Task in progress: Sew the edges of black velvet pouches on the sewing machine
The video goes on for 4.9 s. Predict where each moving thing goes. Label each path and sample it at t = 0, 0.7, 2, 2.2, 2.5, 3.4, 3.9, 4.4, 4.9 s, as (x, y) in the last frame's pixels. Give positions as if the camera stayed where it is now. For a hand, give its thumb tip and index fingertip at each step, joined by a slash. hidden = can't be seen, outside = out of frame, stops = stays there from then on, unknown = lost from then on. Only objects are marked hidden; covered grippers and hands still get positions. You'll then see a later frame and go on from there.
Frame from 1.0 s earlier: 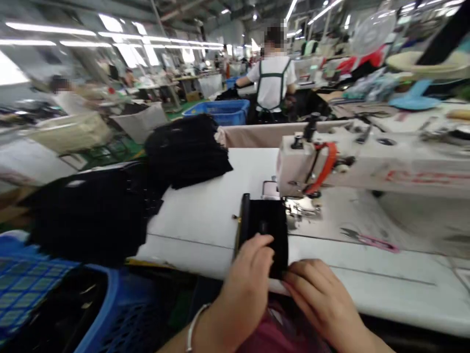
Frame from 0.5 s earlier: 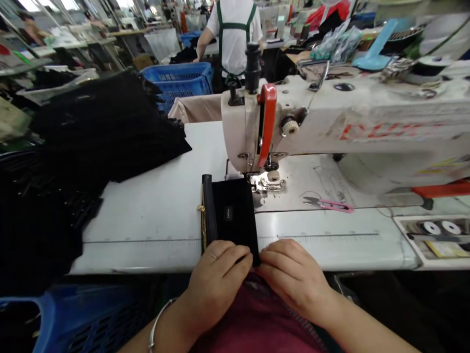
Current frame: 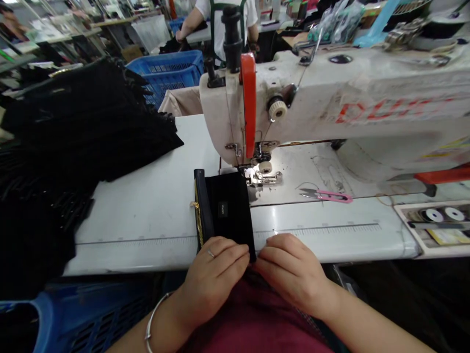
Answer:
black velvet zipper pouch: (225, 217) (224, 214) (222, 176) (221, 171) (221, 162) (212, 150) (203, 161) (205, 204) (207, 206)
left hand: (241, 265)/(252, 258) (247, 266)/(252, 259) (236, 212)/(246, 213) (238, 202)/(246, 205) (236, 191)/(244, 195) (234, 177)/(243, 181) (238, 184)/(245, 182) (245, 204)/(248, 193) (243, 220)/(245, 201)
right hand: (263, 268)/(255, 264) (262, 268)/(250, 260) (251, 216)/(243, 213) (250, 210)/(243, 205) (251, 200)/(244, 193) (249, 191)/(245, 187) (250, 193)/(245, 189) (256, 198)/(244, 193) (259, 201)/(246, 199)

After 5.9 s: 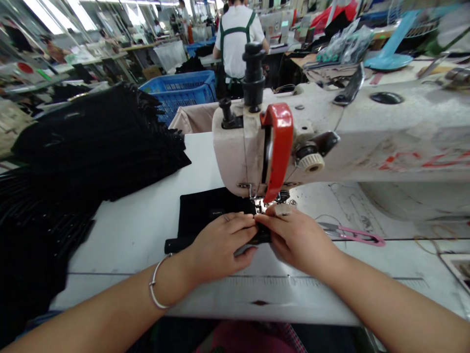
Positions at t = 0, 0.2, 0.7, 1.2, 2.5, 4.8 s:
black velvet zipper pouch: (216, 218) (216, 211) (215, 192) (217, 206) (214, 191) hidden
left hand: (255, 247)/(261, 233) (253, 237)/(259, 223) (243, 223)/(246, 216) (252, 228)/(257, 223) (250, 210)/(252, 211) (67, 149)/(61, 136)
right hand: (272, 230)/(255, 218) (272, 229)/(254, 214) (277, 212)/(280, 217) (263, 229)/(257, 227) (263, 214)/(256, 212) unknown

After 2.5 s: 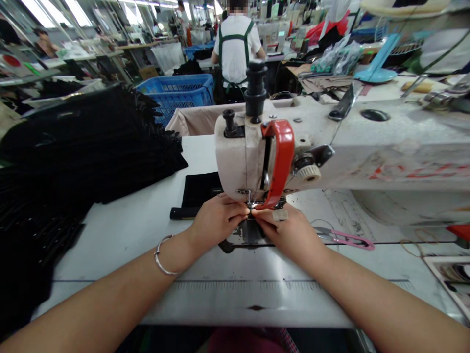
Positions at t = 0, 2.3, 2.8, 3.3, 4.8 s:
black velvet zipper pouch: hidden (62, 110) (83, 101) (174, 264) outside
left hand: (247, 214)/(248, 215) (59, 149)/(53, 136) (50, 102)/(35, 87) (164, 271)/(173, 258) outside/(202, 331)

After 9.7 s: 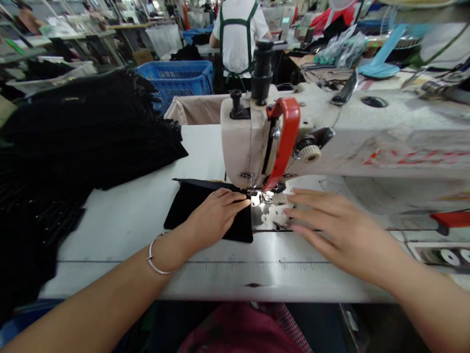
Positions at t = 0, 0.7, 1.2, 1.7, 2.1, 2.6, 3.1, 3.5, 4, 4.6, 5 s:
black velvet zipper pouch: (211, 211) (210, 211) (210, 211) (211, 209) (211, 210) (211, 212) (212, 209) (213, 210) (213, 199) stops
left hand: (235, 213)/(251, 205) (236, 213)/(252, 204) (236, 212)/(252, 205) (235, 212)/(251, 205) (235, 214)/(251, 206) (235, 214)/(252, 207) (245, 238)/(251, 219) (243, 228)/(256, 216) (241, 216)/(254, 209) (243, 226)/(252, 220) (242, 228)/(251, 225)
right hand: (287, 221)/(278, 210) (265, 212)/(250, 201) (264, 211)/(255, 207) (277, 192)/(275, 189) (279, 186)/(280, 184) (287, 211)/(276, 205) (265, 224)/(259, 222) (259, 247)/(249, 246) (257, 236)/(246, 234) (269, 232)/(260, 237) (267, 232)/(252, 229)

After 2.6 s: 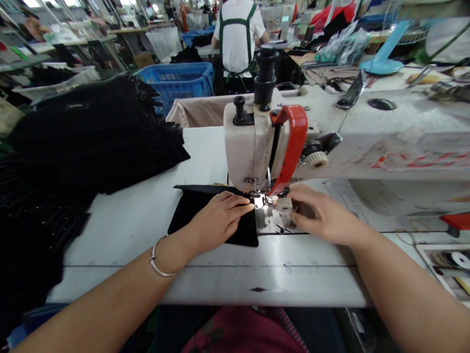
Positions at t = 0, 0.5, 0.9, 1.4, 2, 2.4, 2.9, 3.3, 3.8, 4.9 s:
black velvet zipper pouch: (214, 214) (216, 212) (216, 212) (216, 202) (219, 202) (218, 202) (216, 190) (214, 180) (214, 179) (208, 181)
left hand: (239, 216)/(255, 209) (249, 241)/(255, 221) (247, 230)/(259, 218) (245, 218)/(257, 211) (247, 228)/(255, 223) (246, 230)/(255, 227) (245, 216)/(253, 215) (243, 202)/(251, 202) (241, 200)/(250, 199) (236, 189)/(243, 187)
right hand: (292, 213)/(280, 208) (270, 226)/(263, 225) (263, 250)/(253, 248) (261, 239)/(250, 237) (274, 235)/(264, 239) (271, 235)/(256, 231) (268, 228)/(253, 218) (265, 221)/(255, 213) (265, 220)/(254, 212) (263, 223)/(252, 209)

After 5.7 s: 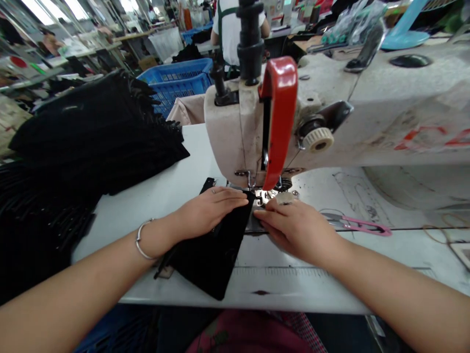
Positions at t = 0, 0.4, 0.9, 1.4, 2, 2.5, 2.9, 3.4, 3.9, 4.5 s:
black velvet zipper pouch: (211, 238) (214, 246) (227, 258) (229, 248) (224, 243) (230, 245) (231, 249) stops
left hand: (232, 210)/(250, 205) (228, 217)/(253, 208) (234, 220)/(255, 207) (256, 322)/(262, 295) (196, 262)/(206, 258) (246, 309)/(260, 296) (253, 309)/(263, 299) (254, 306)/(261, 298) (254, 305)/(265, 303) (250, 311)/(262, 301)
right hand: (265, 222)/(257, 216) (266, 224)/(253, 213) (270, 226)/(253, 214) (289, 285)/(272, 281) (239, 228)/(247, 217) (280, 330)/(270, 326) (268, 272)/(269, 270) (370, 352)/outside (275, 316)/(269, 316) (280, 317)/(275, 311)

